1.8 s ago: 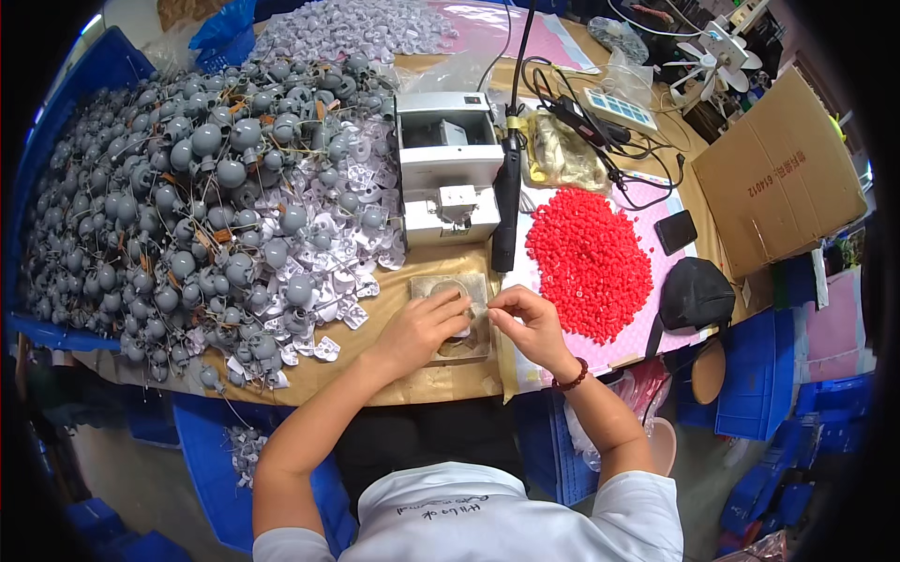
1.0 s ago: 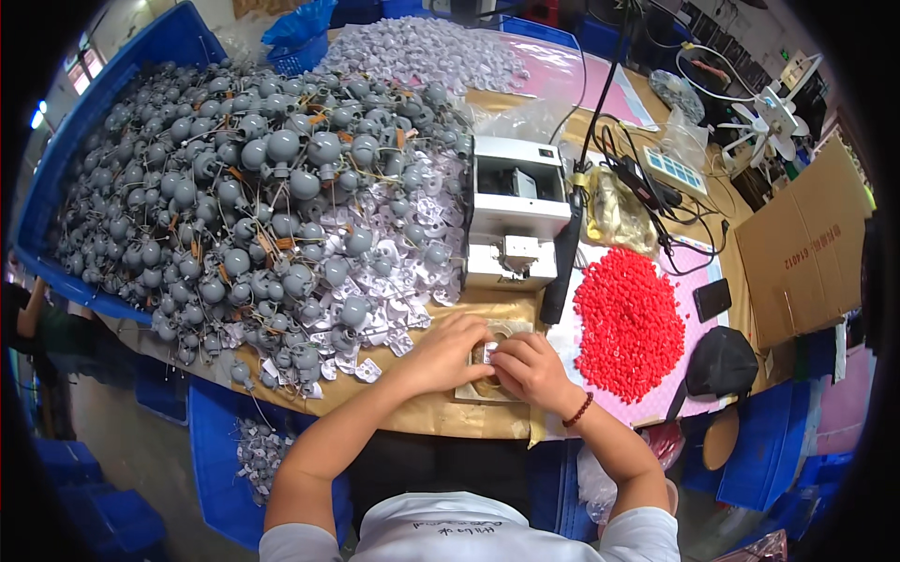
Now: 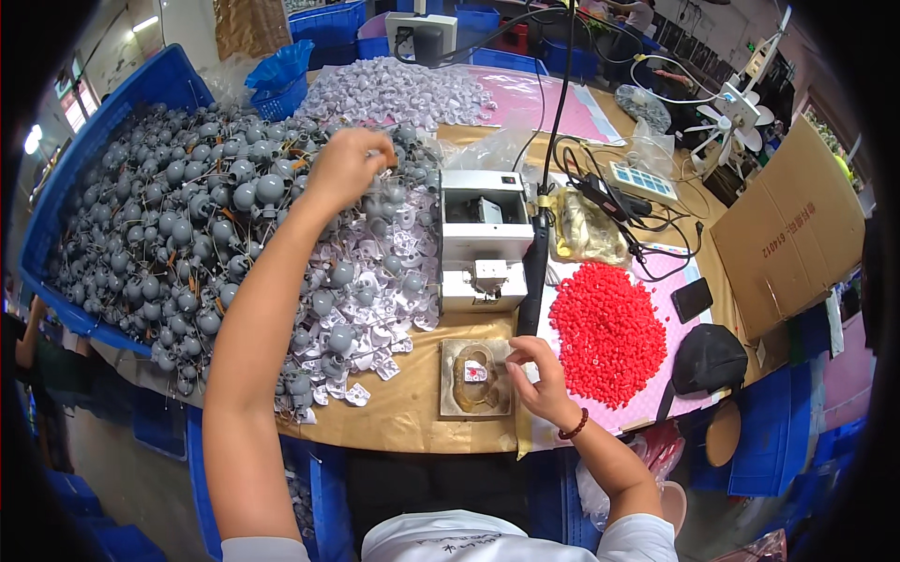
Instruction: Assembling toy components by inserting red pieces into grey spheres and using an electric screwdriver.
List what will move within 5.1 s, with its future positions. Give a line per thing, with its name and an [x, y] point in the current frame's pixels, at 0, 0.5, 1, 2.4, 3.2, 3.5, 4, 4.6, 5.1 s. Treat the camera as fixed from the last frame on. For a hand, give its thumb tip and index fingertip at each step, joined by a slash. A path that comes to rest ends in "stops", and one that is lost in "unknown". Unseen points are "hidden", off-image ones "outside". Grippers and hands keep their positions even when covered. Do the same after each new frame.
grey toy sphere with cord: [382, 163] [378, 170] hidden [446, 409] [445, 396] [475, 388] [522, 375] [514, 348] [481, 360]
left hand: [383, 162]/[388, 159] [371, 181]/[369, 181] [383, 179]/[385, 176] [463, 413]/[463, 392] [456, 408]/[463, 393] [456, 403]/[467, 378] [465, 392]/[475, 371] [468, 392]/[471, 373] [463, 394]/[468, 378]
right hand: [510, 367]/[514, 344] [511, 353]/[508, 343] [516, 348]/[511, 339] [496, 390]/[491, 381] [489, 392]/[475, 373] [494, 393]/[476, 372] [529, 389]/[519, 365] [508, 364]/[511, 346] [482, 374]/[479, 344]

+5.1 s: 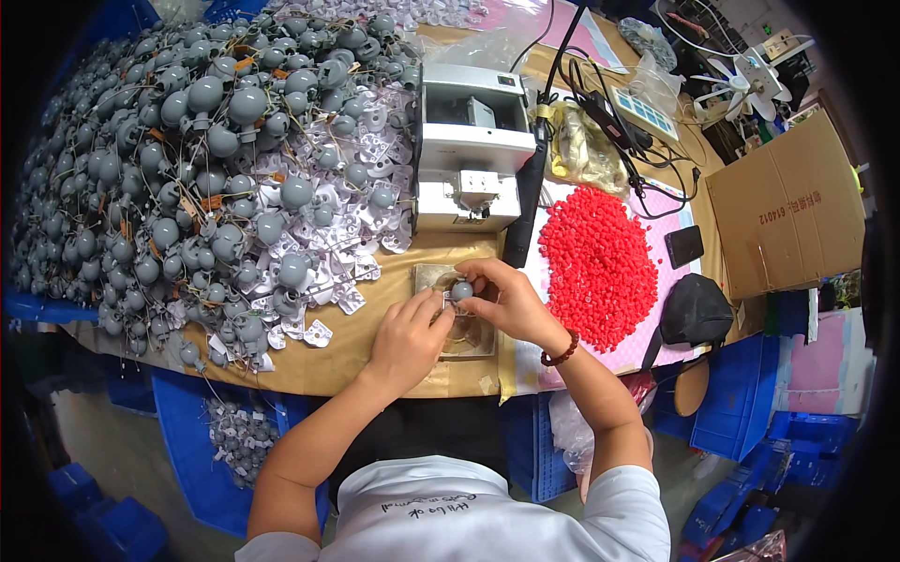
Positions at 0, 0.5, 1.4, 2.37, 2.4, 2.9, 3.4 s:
black electric screwdriver: [529, 200] [529, 200] [547, 105] [548, 257] [550, 259] [527, 291] [577, 198]
left hand: [439, 331]/[445, 312] [453, 314]/[453, 292] [453, 314]/[456, 288] [449, 314]/[453, 291] [448, 314]/[452, 291] [447, 313]/[450, 290] [455, 310]/[448, 282]
right hand: [462, 308]/[459, 272] [513, 245]/[520, 218] [484, 122]/[514, 81] [461, 282]/[488, 221] [459, 286]/[485, 227] [452, 307]/[469, 264] [546, 203]/[557, 192]

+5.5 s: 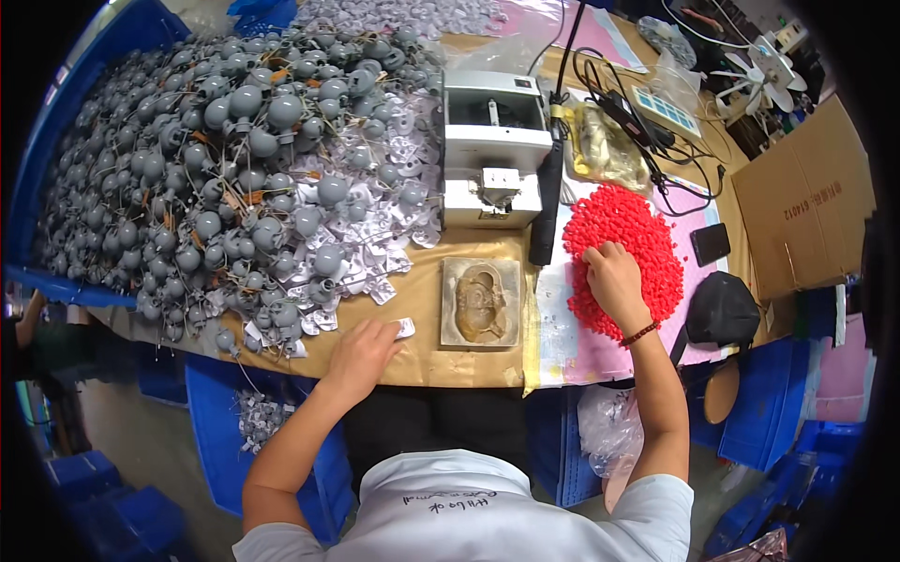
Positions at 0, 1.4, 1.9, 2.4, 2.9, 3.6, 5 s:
grey toy sphere with cord: hidden hidden [384, 29] [346, 14] [301, 18] [312, 42] [312, 42]
grey toy sphere with cord: hidden hidden hidden hidden hidden [267, 61] [461, 346]
small white plastic plate: [405, 327] [479, 294] stops
left hand: [396, 348]/[395, 333] [419, 239]/[428, 212] [374, 43]/[385, 33] [337, 8]/[345, 6] [285, 14]/[301, 2] [300, 48]/[296, 61] [471, 349]/[472, 330]
right hand: [592, 265]/[590, 262] [493, 311]/[486, 300] [502, 301]/[504, 278] [528, 292]/[526, 274] [523, 299]/[518, 288] [519, 311]/[513, 301] [490, 318]/[484, 301]

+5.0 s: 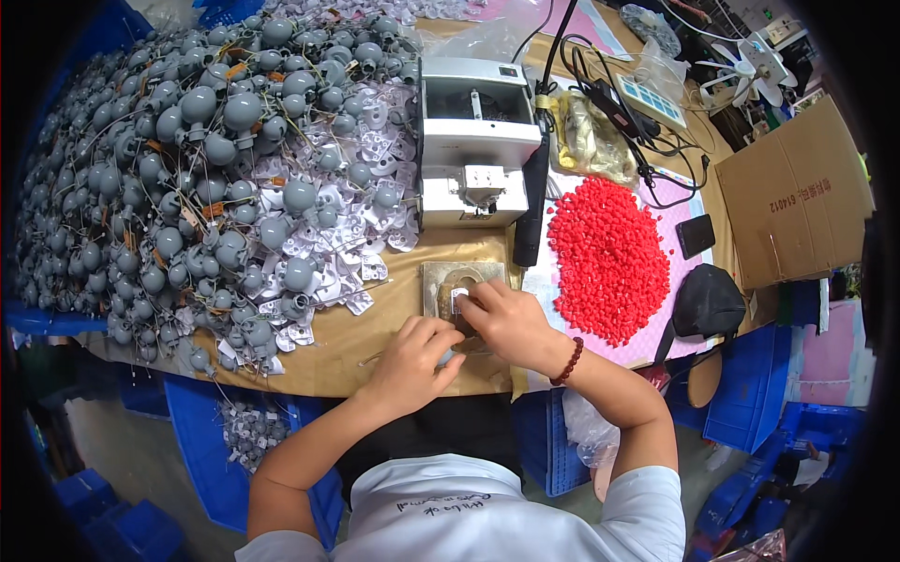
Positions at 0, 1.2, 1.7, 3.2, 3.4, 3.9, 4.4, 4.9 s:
black electric screwdriver: [534, 197] [534, 197] [534, 197] [550, 96] [552, 141] [564, 216] [561, 226] [546, 267]
grey toy sphere with cord: [444, 357] [521, 280] [471, 289] [470, 301] [469, 299] [469, 302] hidden hidden
left hand: [455, 359]/[456, 340] [452, 330]/[461, 303] [452, 331]/[458, 308] [463, 309]/[466, 284] [462, 310]/[463, 285] [462, 309]/[461, 288] [460, 308]/[463, 285] [462, 308]/[459, 291]
right hand: [474, 325]/[467, 308] [509, 299]/[517, 270] [471, 305]/[468, 269] [488, 117]/[519, 76] [482, 175]/[509, 117] [482, 255]/[515, 179] [472, 265]/[506, 189] [464, 294]/[481, 237]

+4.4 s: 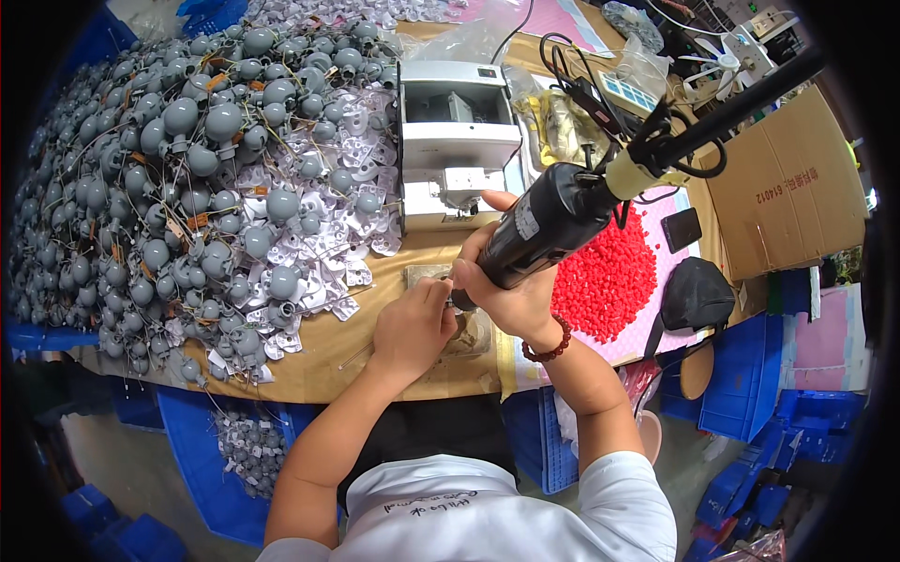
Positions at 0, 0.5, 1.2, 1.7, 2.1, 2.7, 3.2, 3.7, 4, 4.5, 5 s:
black electric screwdriver: [541, 225] [529, 267] [560, 182] [517, 189] stops
small white plastic plate: hidden hidden hidden hidden hidden hidden hidden [397, 315] [431, 322] [445, 321] [447, 304]
left hand: [445, 310]/[447, 287] [447, 311]/[443, 294] [445, 312]/[441, 285] [444, 317]/[444, 292] [444, 322]/[446, 300] [301, 423]/[304, 409] [390, 258]/[395, 249] [386, 342]/[394, 328] [426, 338]/[430, 315] [453, 341]/[453, 299] [307, 216]/[294, 168]
right hand: [454, 268]/[485, 190] [447, 296]/[461, 239] [510, 202]/[528, 176] [476, 267]/[476, 251] [462, 254]/[454, 252] [537, 211]/[530, 208] [532, 230]/[532, 224] [505, 294]/[505, 288] [497, 303]/[498, 298] [454, 315]/[453, 307] [458, 317]/[456, 297]

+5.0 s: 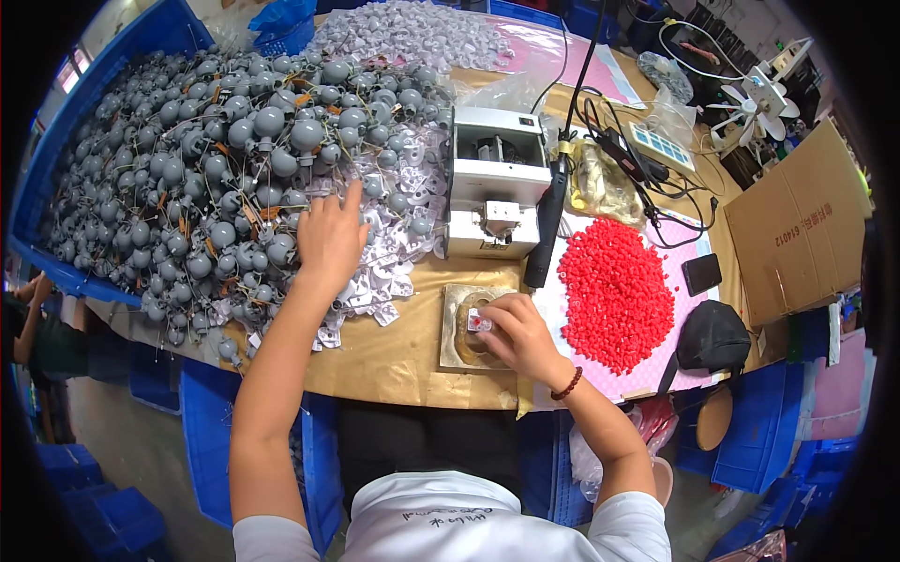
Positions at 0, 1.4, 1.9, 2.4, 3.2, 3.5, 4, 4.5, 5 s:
grey toy sphere with cord: hidden [455, 350] [491, 328] [524, 307] [513, 293] [510, 295] [491, 309] stops
left hand: [365, 228]/[360, 185] [462, 358]/[458, 331] [467, 351]/[476, 320] [467, 346]/[477, 323] [469, 346]/[477, 323] [470, 346]/[477, 325] [466, 349]/[477, 329] [478, 330]/[481, 309] [478, 329]/[483, 306]
right hand: [487, 333]/[486, 315] [495, 342]/[482, 325] [507, 342]/[489, 326] [516, 318]/[514, 297] [507, 304]/[504, 290] [507, 302]/[503, 281] [487, 320]/[498, 310] [488, 310]/[502, 289] [550, 225]/[575, 209]

